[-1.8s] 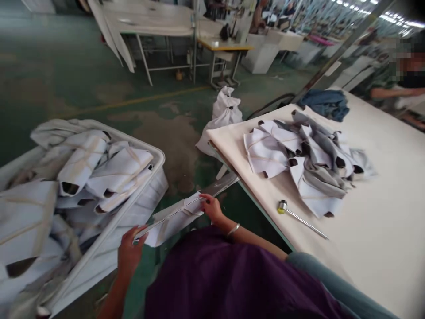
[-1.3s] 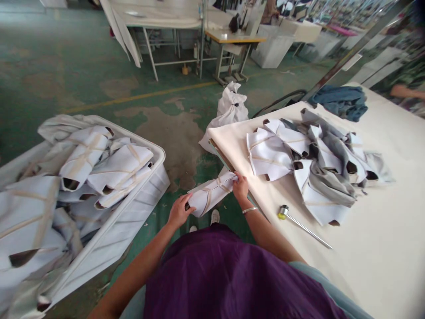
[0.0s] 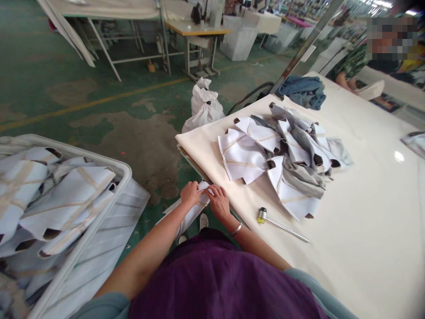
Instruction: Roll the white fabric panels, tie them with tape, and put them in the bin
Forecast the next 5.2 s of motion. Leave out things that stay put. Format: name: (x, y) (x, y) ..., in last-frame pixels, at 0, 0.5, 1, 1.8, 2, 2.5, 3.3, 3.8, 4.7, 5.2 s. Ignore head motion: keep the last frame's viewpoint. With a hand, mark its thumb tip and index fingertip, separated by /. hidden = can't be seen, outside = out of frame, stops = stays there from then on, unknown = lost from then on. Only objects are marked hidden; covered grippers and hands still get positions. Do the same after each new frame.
white fabric panel with beige tape: (193, 208) (191, 208) (188, 212) (186, 216) (186, 217) (184, 217) stops
left hand: (203, 190)/(199, 189) (202, 187)/(200, 189) (198, 196)/(197, 189) (195, 200)/(197, 192) (195, 200)/(197, 192) (191, 204)/(193, 193) (189, 202)/(192, 194) (188, 203)/(192, 193) (181, 212)/(182, 201) (160, 234)/(163, 221)
right hand: (210, 197)/(204, 190) (210, 197)/(204, 189) (210, 199)/(202, 191) (199, 202)/(191, 201) (197, 206)/(188, 206) (198, 205)/(191, 203) (191, 211)/(183, 210) (191, 214)/(181, 212) (192, 215)/(182, 211) (194, 217)/(183, 213)

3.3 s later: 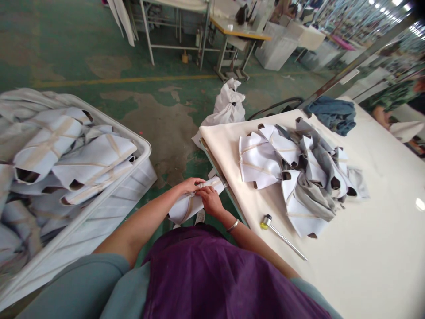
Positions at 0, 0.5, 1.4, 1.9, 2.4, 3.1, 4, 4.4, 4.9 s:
left hand: (202, 189)/(205, 182) (200, 189)/(205, 182) (193, 196)/(195, 186) (171, 210)/(174, 200) (194, 183)/(195, 182) (181, 191)/(181, 188) (172, 197)/(172, 193) (155, 209)/(158, 209) (165, 211)/(164, 215)
right hand: (203, 197)/(196, 194) (201, 200)/(193, 195) (203, 201)/(195, 195) (204, 203)/(195, 197) (197, 175)/(197, 170) (206, 171)/(205, 171) (198, 174)/(198, 173) (178, 186)/(182, 186) (173, 192)/(175, 191)

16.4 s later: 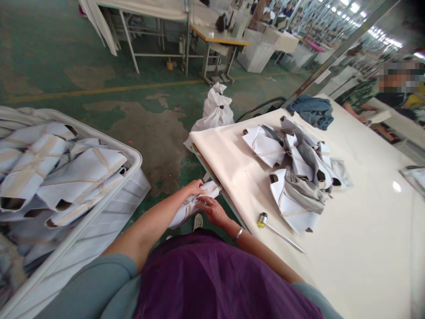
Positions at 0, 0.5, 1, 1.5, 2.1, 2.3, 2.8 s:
left hand: (203, 194)/(204, 187) (200, 198)/(201, 190) (199, 197)/(200, 189) (199, 196)/(200, 189) (192, 203)/(193, 194) (194, 203)/(193, 193) (185, 210)/(183, 199)
right hand: (206, 211)/(196, 206) (205, 204)/(197, 200) (199, 209)/(191, 206) (196, 212)/(187, 210) (200, 209)/(193, 208) (200, 209)/(192, 204) (201, 212)/(191, 203)

